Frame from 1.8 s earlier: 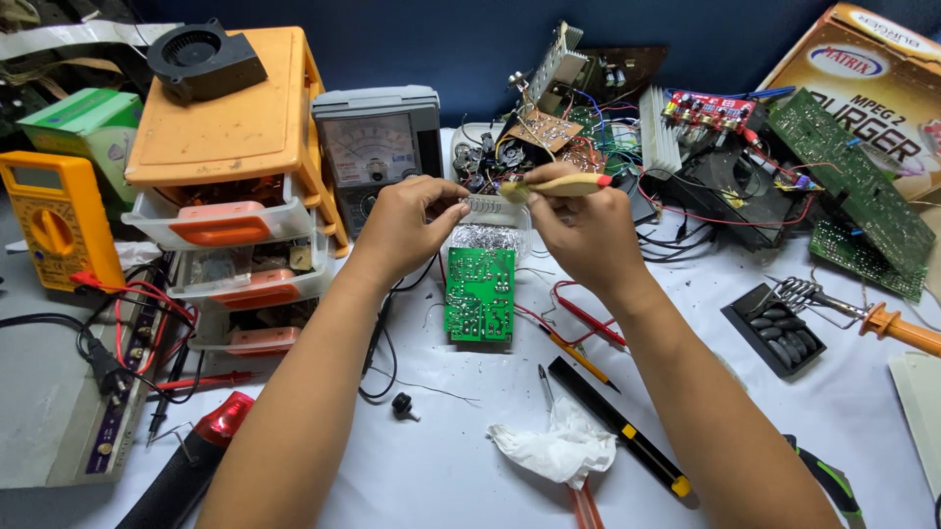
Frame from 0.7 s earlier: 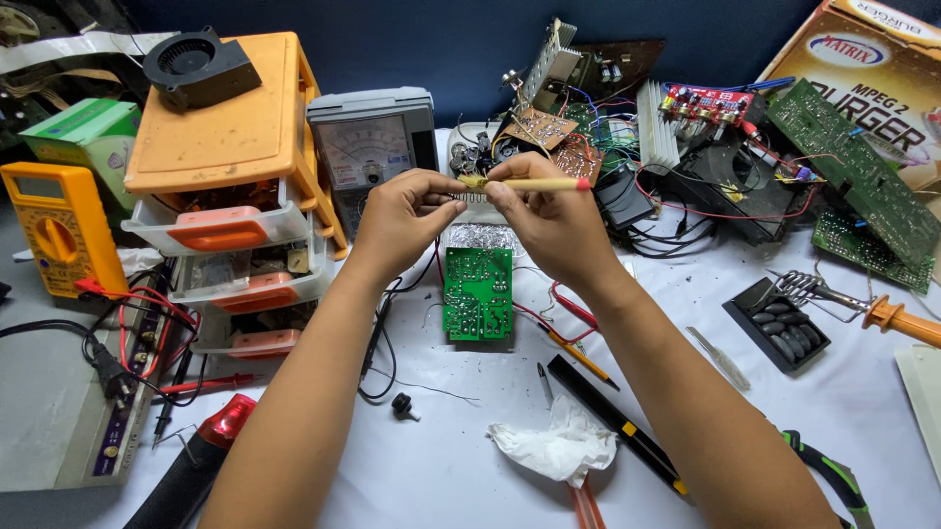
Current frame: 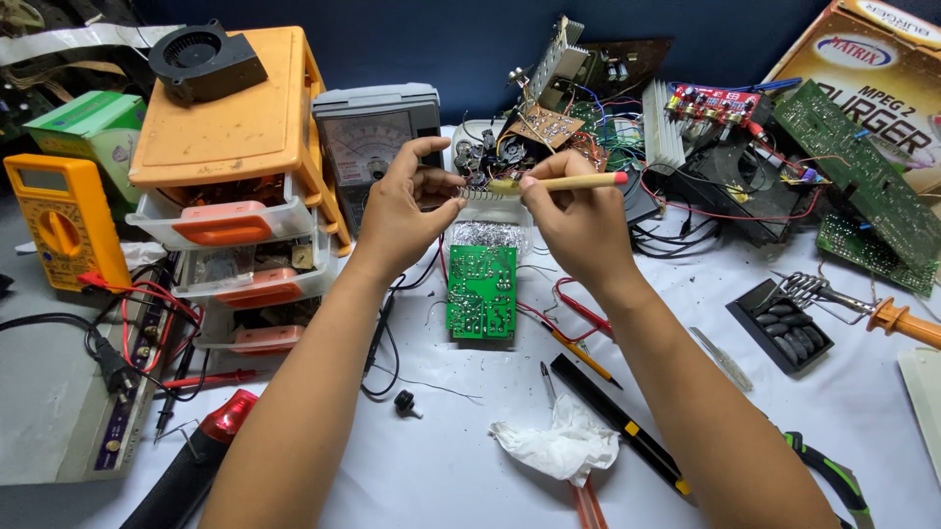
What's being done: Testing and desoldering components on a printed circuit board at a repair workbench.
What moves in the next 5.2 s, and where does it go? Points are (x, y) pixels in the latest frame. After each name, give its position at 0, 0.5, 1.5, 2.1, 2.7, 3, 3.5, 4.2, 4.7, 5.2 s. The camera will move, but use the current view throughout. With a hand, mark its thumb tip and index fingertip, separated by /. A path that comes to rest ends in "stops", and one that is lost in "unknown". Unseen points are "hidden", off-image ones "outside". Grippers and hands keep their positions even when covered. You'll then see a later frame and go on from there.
wooden paintbrush with red tip: (559, 182) (532, 189) (511, 197) (528, 184) (550, 183) (546, 186) (534, 182) (532, 179) (531, 186) (532, 189)
small metal coil spring: (484, 194) (482, 199) hidden (475, 202) (467, 187) (468, 183) (472, 181) hidden hidden hidden
left hand: (461, 202)/(447, 140) (467, 208)/(458, 130) (469, 209)/(457, 119) (466, 206)/(440, 112) (448, 188)/(417, 115) (448, 183)/(420, 121) (449, 179)/(443, 144) (462, 176)/(450, 163) (457, 170)/(448, 171) (457, 166)/(441, 170)
right hand: (530, 183)/(530, 181) (500, 186)/(500, 174) (481, 193)/(481, 194) (490, 183)/(489, 186) (514, 179)/(514, 187) (515, 184)/(511, 194) (506, 179)/(496, 169) (492, 177)/(481, 172) (495, 182)/(487, 179) (501, 184)/(496, 182)

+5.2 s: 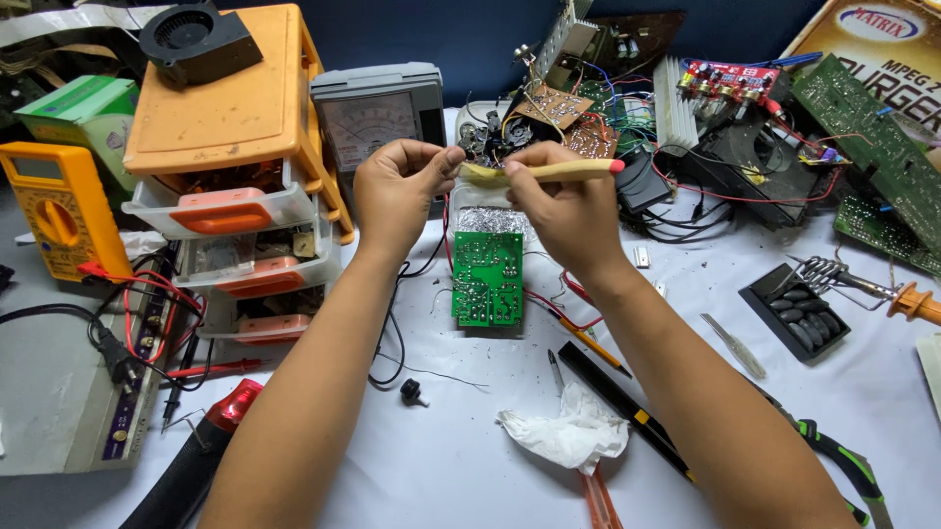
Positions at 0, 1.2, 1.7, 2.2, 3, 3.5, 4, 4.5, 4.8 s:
wooden paintbrush with red tip: (541, 172) (516, 186) (528, 188) (543, 176) (566, 166) (529, 197) (555, 189) (551, 190) (542, 187)
left hand: (463, 149)/(446, 153) (459, 142)/(440, 167) (461, 149)/(440, 173) (461, 145)/(462, 165) (456, 140)/(470, 151) (446, 130)/(470, 147) (481, 157)/(483, 163) (478, 175)/(476, 164) (478, 173)/(480, 173)
right hand: (508, 167)/(503, 164) (478, 172)/(467, 163) (497, 175)/(489, 167) (506, 165)/(498, 156) (527, 150)/(511, 147) (492, 183)/(480, 177) (519, 168)/(504, 161) (523, 173)/(512, 162) (511, 172)/(503, 157)

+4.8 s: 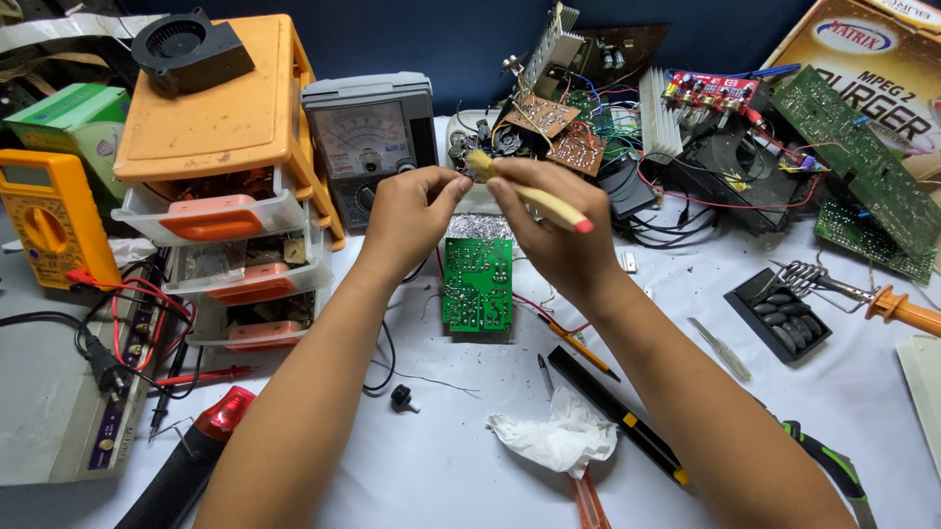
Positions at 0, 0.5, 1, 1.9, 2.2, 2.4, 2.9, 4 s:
wooden paintbrush with red tip: (528, 194) (529, 200) (527, 195) (538, 198) (534, 199) (514, 200) (524, 184) (535, 171)
left hand: (467, 180)/(469, 180) (462, 182)/(466, 184) (463, 186)/(467, 178) (463, 188)/(459, 159) (459, 177)/(456, 165) (457, 174)/(457, 161) (454, 170)/(449, 145) (449, 169)/(445, 134)
right hand: (497, 179)/(490, 165) (498, 194)/(488, 184) (490, 183)/(479, 171) (509, 187)/(499, 173) (504, 183)/(493, 171) (490, 194)/(480, 182) (495, 168)/(487, 163) (502, 155)/(493, 152)

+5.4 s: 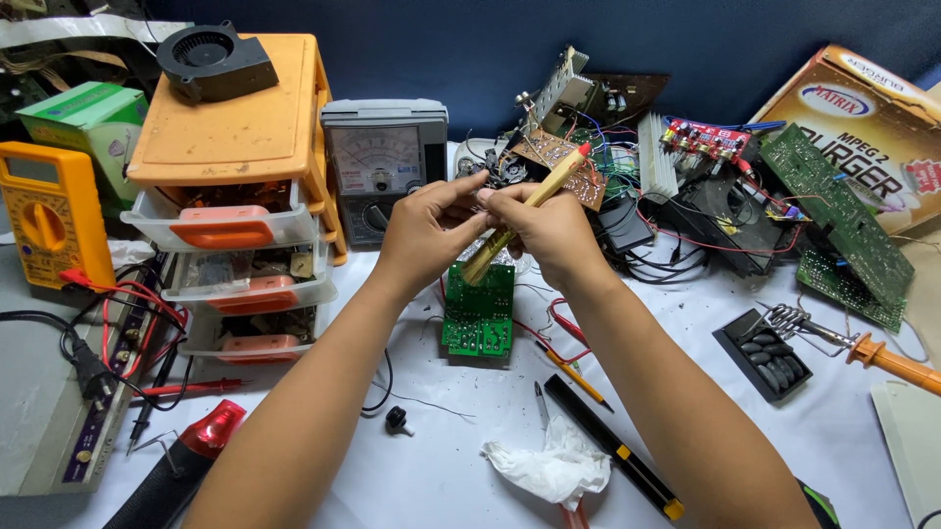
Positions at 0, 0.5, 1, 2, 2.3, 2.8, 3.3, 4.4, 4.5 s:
wooden paintbrush with red tip: (526, 210) (576, 184) (543, 203) (541, 215) (536, 222) (524, 223) (537, 226) (526, 226) (526, 231)
left hand: (490, 216)/(483, 173) (462, 197)/(467, 174) (462, 195)/(466, 180) (463, 197)/(466, 186) (463, 196)/(466, 186) (469, 193)/(474, 199) (467, 195)/(474, 185) (463, 177)/(480, 184) (461, 177)/(476, 184)
right hand: (483, 195)/(483, 203) (532, 167)/(533, 145) (514, 185)/(508, 171) (511, 194)/(505, 182) (506, 206)/(499, 196) (497, 215)/(490, 205) (506, 208)/(496, 200) (487, 215)/(483, 203) (495, 222)/(491, 212)

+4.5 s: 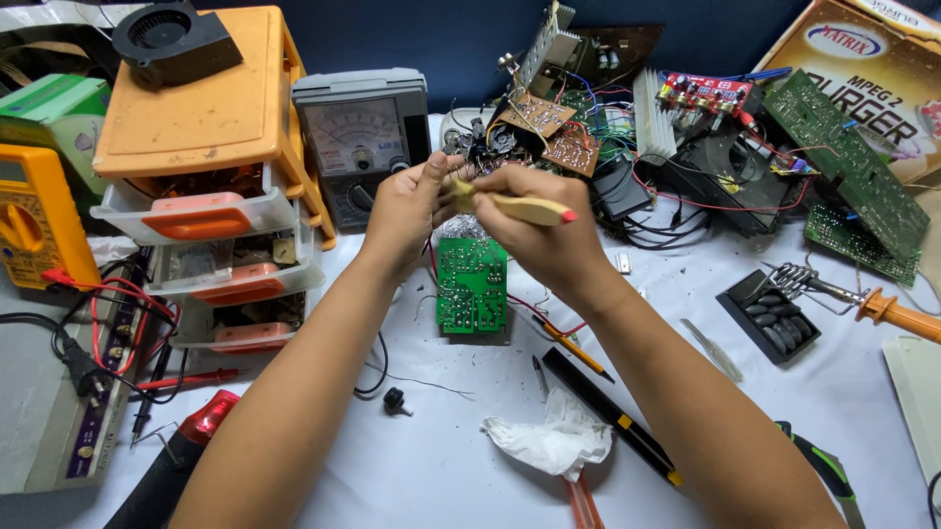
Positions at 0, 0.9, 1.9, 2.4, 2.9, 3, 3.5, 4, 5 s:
wooden paintbrush with red tip: (510, 203) (520, 185) (519, 201) (523, 197) (512, 195) (525, 195) (524, 183) (553, 170) (597, 350)
small metal coil spring: hidden hidden hidden hidden (452, 173) (453, 165) (462, 168) (458, 150) (466, 169)
left hand: (442, 150)/(460, 157) (461, 166)/(460, 151) (455, 172)/(454, 159) (454, 167)/(455, 154) (432, 157)/(442, 154) (432, 156)/(440, 155) (449, 162)/(454, 157) (442, 159)/(442, 147) (436, 139)/(448, 152)
right hand: (477, 196)/(472, 185) (492, 164)/(484, 151) (495, 192)/(492, 188) (491, 182)/(486, 174) (491, 190)/(489, 182) (501, 184)/(494, 174) (488, 179)/(490, 167) (520, 154)/(519, 148) (619, 358)/(593, 336)

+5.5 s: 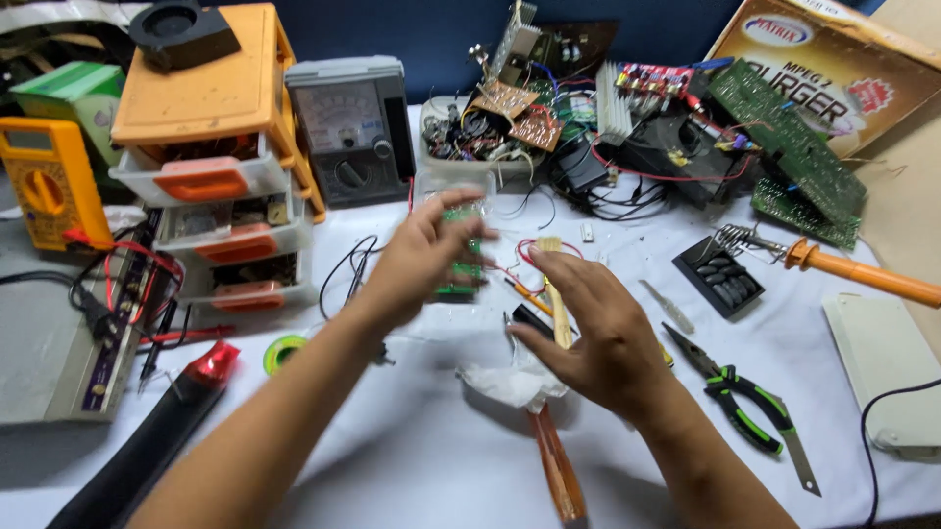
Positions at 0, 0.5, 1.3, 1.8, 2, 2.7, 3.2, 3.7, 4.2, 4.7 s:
small metal coil spring: (459, 221) (482, 310) (503, 323) (591, 256) (631, 253) hidden hidden hidden (524, 347) (535, 319)
black and yellow desoldering pump: (547, 329) (547, 329) (547, 329) (547, 329) (547, 329) (564, 345) (578, 319) (477, 318) (399, 286) (380, 288)
left hand: (479, 223)/(485, 197) (494, 317)/(493, 281) (492, 339)/(491, 280) (433, 288)/(438, 279) (400, 271)/(418, 214) (516, 402)/(525, 377) (486, 344)/(487, 327) (461, 307)/(492, 295) (396, 284)/(403, 273) (406, 299)/(380, 260)
right hand: (510, 324)/(528, 246) (477, 369)/(480, 293) (482, 372)/(495, 307) (582, 273)/(589, 235) (625, 257)/(635, 222) (549, 339)/(549, 319) (564, 313)/(575, 294) (491, 357)/(481, 335) (492, 330)/(476, 322) (501, 321)/(480, 312)

